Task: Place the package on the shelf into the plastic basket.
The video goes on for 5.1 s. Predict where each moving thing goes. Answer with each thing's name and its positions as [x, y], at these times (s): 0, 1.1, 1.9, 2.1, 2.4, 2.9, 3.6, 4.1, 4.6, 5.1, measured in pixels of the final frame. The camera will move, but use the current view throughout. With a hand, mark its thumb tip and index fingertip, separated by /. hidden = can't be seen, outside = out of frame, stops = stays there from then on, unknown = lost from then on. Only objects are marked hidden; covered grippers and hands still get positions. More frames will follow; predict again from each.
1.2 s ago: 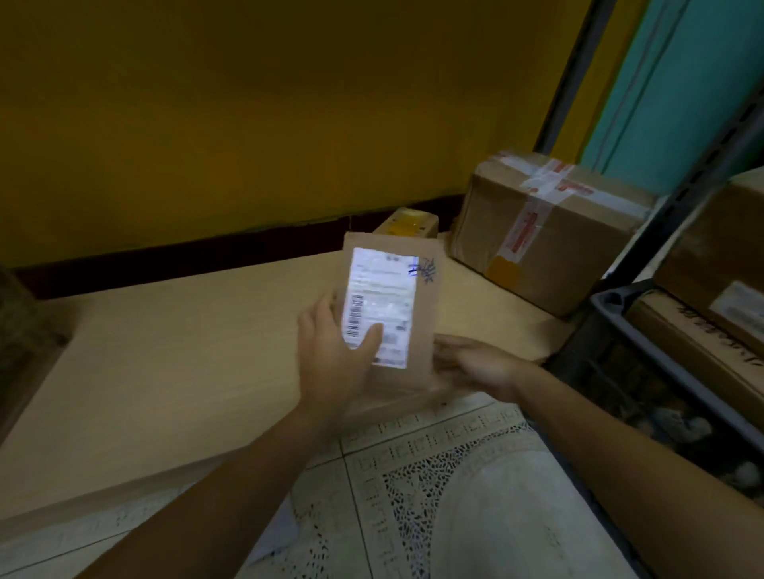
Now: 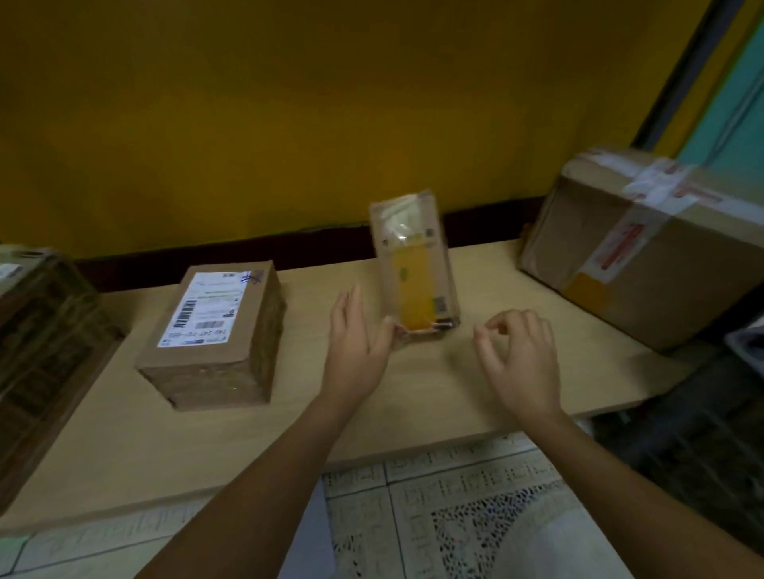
narrow box with yellow tape: [413, 265] [376, 252] [412, 338] [439, 334] [454, 324] [383, 319] [319, 320] stops
large cardboard box with red-white and orange tape: [651, 245] [651, 245] [651, 245] [651, 245] [651, 245] [651, 245] [651, 245] [651, 245] [614, 236] [504, 265]
left hand: [390, 316]/[357, 278] [374, 354]/[357, 322] [390, 348]/[388, 337] [414, 346]/[395, 318] [431, 343]/[402, 300] [395, 350]/[390, 309] [328, 375]/[326, 333] [460, 315]/[460, 271] [495, 329]/[485, 287] [464, 284]/[444, 253]
right hand: [477, 332]/[485, 328] [418, 249]/[410, 239] [483, 337]/[477, 349] [507, 351]/[493, 360] [492, 334]/[465, 344] [435, 361]/[424, 357] [345, 336]/[344, 317] [536, 304]/[563, 273] [620, 264]/[660, 227] [558, 237]/[578, 218]

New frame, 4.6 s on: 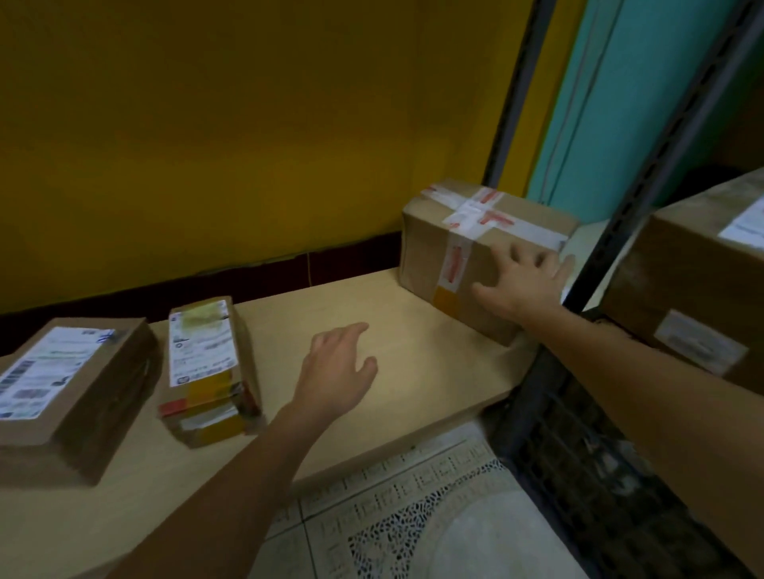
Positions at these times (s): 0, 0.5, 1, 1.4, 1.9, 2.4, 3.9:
large cardboard box with red-white and orange tape: [480, 257] [394, 290] [379, 308] [375, 288] [504, 73] outside outside
left hand: [375, 349]/[365, 313] [342, 312]/[325, 286] [339, 317]/[298, 282] [313, 330]/[285, 266] outside outside outside
right hand: [470, 282]/[496, 249] [418, 264]/[436, 247] [431, 330]/[443, 319] [434, 288]/[462, 245] outside outside unknown

